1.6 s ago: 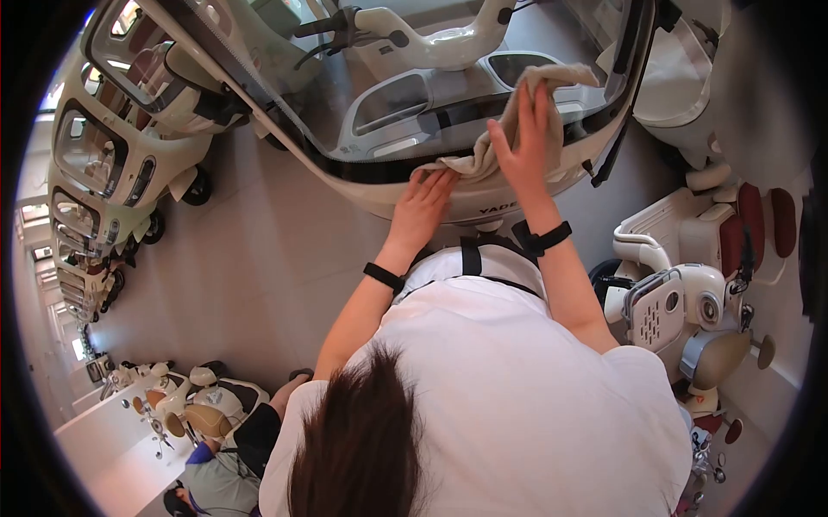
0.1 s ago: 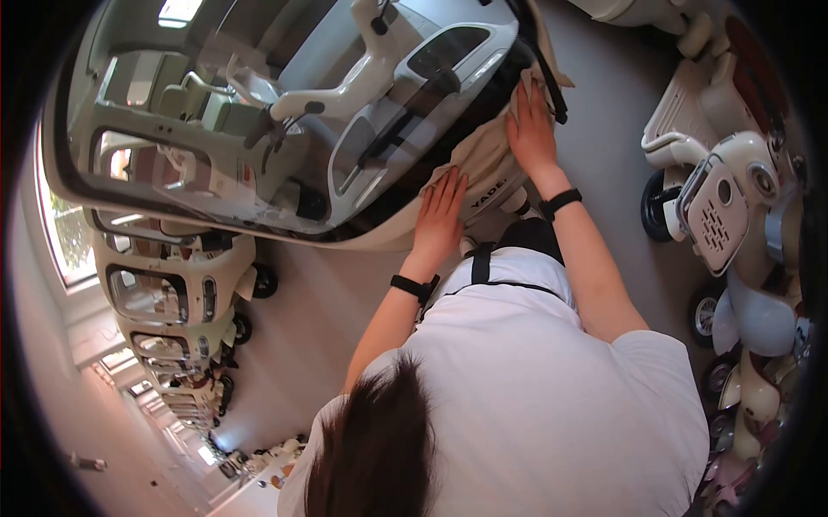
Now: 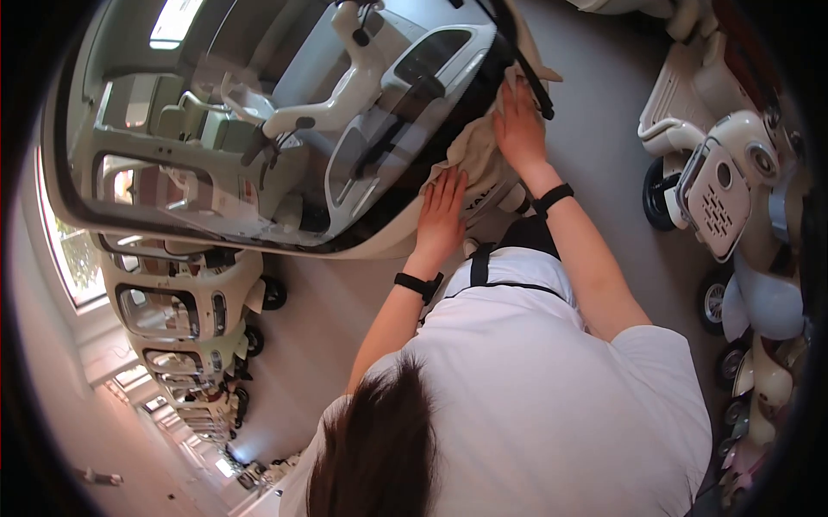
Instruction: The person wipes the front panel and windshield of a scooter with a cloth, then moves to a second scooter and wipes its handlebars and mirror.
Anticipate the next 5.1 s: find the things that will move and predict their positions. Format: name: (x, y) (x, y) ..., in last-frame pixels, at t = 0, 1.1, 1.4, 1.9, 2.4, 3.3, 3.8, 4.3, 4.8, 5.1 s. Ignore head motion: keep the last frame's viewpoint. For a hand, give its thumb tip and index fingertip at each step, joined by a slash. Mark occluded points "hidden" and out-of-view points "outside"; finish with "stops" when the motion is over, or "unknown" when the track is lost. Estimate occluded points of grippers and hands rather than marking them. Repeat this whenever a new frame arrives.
beige cleaning cloth: (479, 150) (501, 114) (495, 125) (497, 121) (456, 148) (317, 223) (375, 241) (420, 217) (407, 223) (420, 217)
left hand: (462, 222)/(464, 175) (488, 193)/(490, 147) (489, 204)/(488, 168) (489, 194)/(490, 155) (432, 214)/(433, 187) (346, 261)/(327, 247) (386, 276)/(378, 256) (411, 258)/(410, 231) (397, 264)/(394, 240) (411, 257)/(406, 228)
right hand: (497, 113)/(507, 82) (499, 102)/(520, 67) (499, 121)/(515, 86) (516, 110)/(515, 78) (451, 138)/(445, 101) (340, 236)/(317, 247) (385, 249)/(364, 261) (446, 204)/(420, 205) (434, 210)/(407, 211) (443, 198)/(418, 200)

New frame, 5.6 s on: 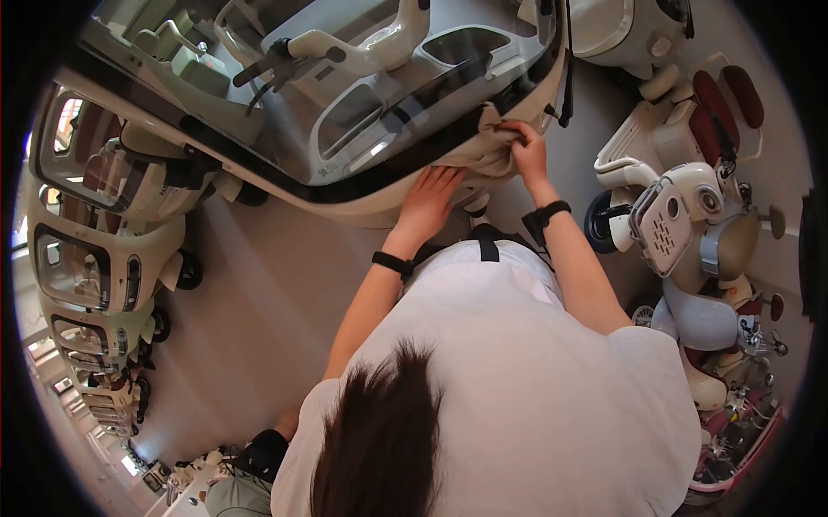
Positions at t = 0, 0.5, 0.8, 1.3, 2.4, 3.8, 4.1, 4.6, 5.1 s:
beige cleaning cloth: (481, 150) (480, 155) (498, 145) (498, 138) (523, 131) (521, 126) (522, 125) (467, 91) (387, 112)
left hand: (449, 204)/(464, 171) (428, 218)/(445, 185) (446, 202)/(469, 166) (449, 206)/(470, 171) (477, 185)/(499, 155) (489, 178)/(508, 146) (460, 174)/(465, 149) (401, 139)/(390, 115) (334, 169)/(311, 151)
right hand: (513, 145)/(500, 124) (503, 137)/(516, 105) (517, 114)/(537, 92) (519, 124)/(535, 100) (510, 117)/(543, 102) (519, 127)/(544, 124) (491, 132)/(511, 97) (465, 73)/(489, 29) (428, 76)/(409, 57)

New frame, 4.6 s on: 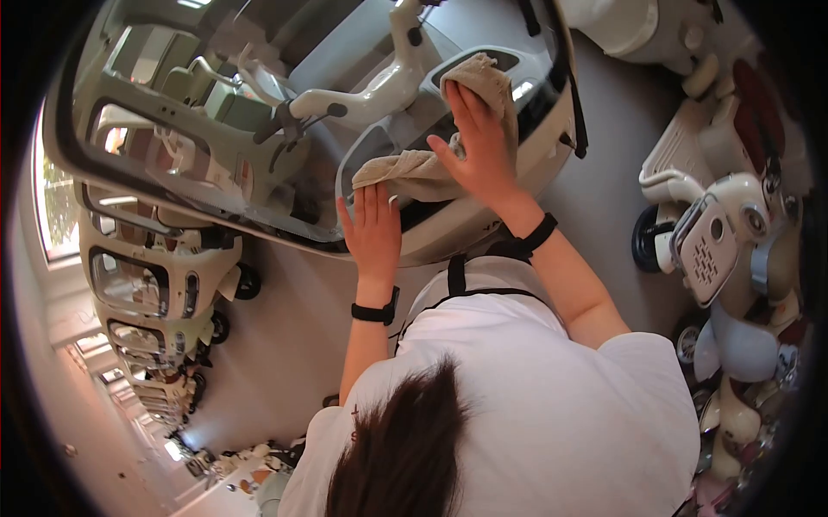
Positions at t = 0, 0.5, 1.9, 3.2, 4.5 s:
beige cleaning cloth: (446, 153) (368, 187) (467, 214) (544, 164) (562, 165)
left hand: (393, 203)/(378, 183) (338, 234)/(313, 221) (428, 268)/(426, 241) (517, 218)/(526, 182) (487, 222)/(501, 187)
right hand: (435, 138)/(450, 84) (396, 150)/(371, 137) (494, 194)/(489, 176) (555, 167)/(569, 145) (607, 158)/(623, 145)

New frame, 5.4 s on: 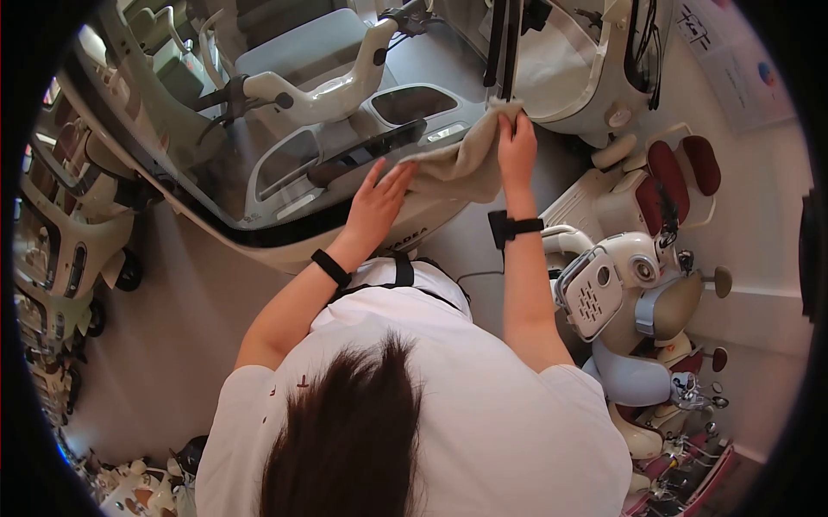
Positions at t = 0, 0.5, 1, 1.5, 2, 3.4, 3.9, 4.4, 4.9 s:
beige cleaning cloth: (462, 165) (452, 163) (452, 142) (457, 189) (460, 191) (458, 211) stops
left hand: (397, 204)/(410, 173) (389, 176)/(403, 143) (394, 143)/(406, 106) (408, 209)/(424, 175) (407, 239)/(418, 203) (401, 242)/(412, 210) (403, 244)/(415, 212) unknown
right hand: (503, 115)/(509, 115) (493, 135)/(498, 137) (496, 111)/(499, 112) (486, 180)/(496, 175) (495, 156)/(497, 149) (495, 193)/(495, 187) (493, 195)/(488, 194) (499, 191)/(488, 190) (503, 190)/(490, 190)

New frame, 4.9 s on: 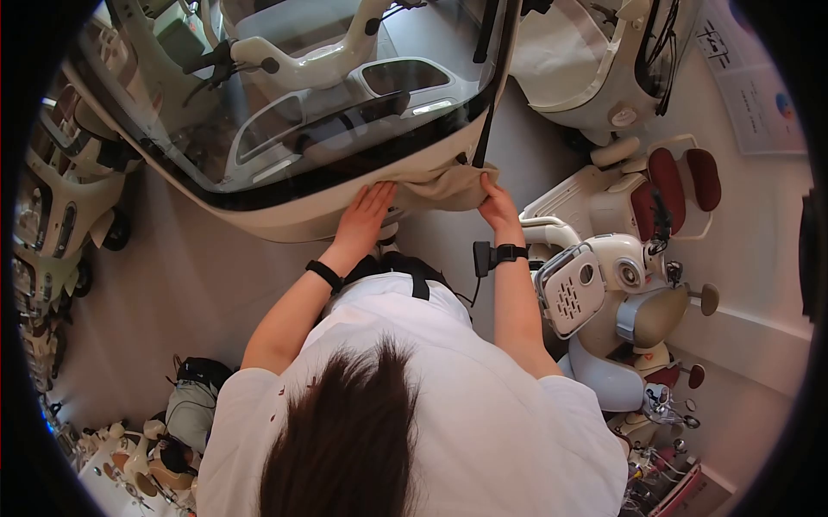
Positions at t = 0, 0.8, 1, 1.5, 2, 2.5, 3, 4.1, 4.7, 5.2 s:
beige cleaning cloth: (439, 185) (434, 189) (418, 194) (440, 185) (433, 186) (422, 162) (442, 178) (434, 172) (429, 164) (365, 131)
left hand: (375, 218)/(392, 186) (362, 224)/(377, 191) (343, 235)/(359, 203) (397, 196)/(415, 166) (361, 223)/(379, 189) (349, 223)/(361, 187) (394, 206)/(408, 175) (382, 209)/(398, 176) (379, 174)/(375, 136) (324, 157)/(312, 120)
right hand: (485, 172)/(473, 170) (483, 183)/(472, 177) (479, 177)/(469, 172) (468, 168)/(467, 165) (483, 163)/(484, 157) (478, 116)/(483, 119) (475, 173)/(478, 175) (469, 146)/(477, 148) (484, 152)/(492, 164) (402, 132)/(422, 98)

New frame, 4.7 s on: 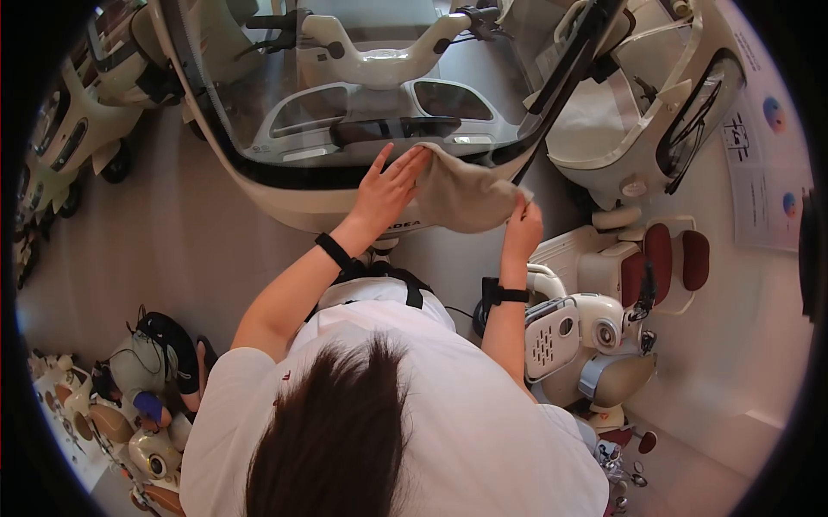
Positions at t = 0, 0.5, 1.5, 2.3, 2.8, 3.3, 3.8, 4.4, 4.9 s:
beige cleaning cloth: (463, 194) (419, 146) (440, 226) (593, 318) (652, 310) (650, 304) (657, 294) (657, 292) (657, 281)
left hand: (416, 190)/(425, 154) (372, 159)/(375, 120) (421, 213)/(426, 204) (600, 286)/(601, 284) (675, 291)/(679, 287) (655, 292)/(656, 285) (661, 282)/(662, 279) (659, 285)/(664, 289) (660, 270)/(663, 273)
right hand: (515, 196)/(516, 208) (449, 158)/(479, 132) (457, 234)/(452, 211) (595, 333)/(598, 329) (645, 329)/(649, 334) (658, 318)/(659, 323) (647, 294)/(657, 294) (650, 300)/(661, 298) (647, 280)/(656, 282)

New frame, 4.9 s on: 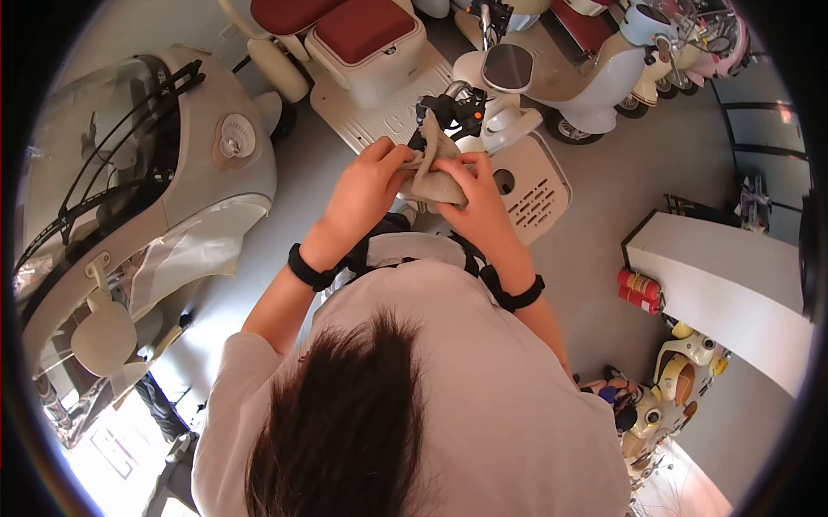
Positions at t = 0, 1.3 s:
beige cleaning cloth: (433, 172) (447, 136)
left hand: (405, 171)/(407, 159) (426, 129)/(432, 115)
right hand: (442, 202)/(435, 170) (455, 149)/(452, 118)

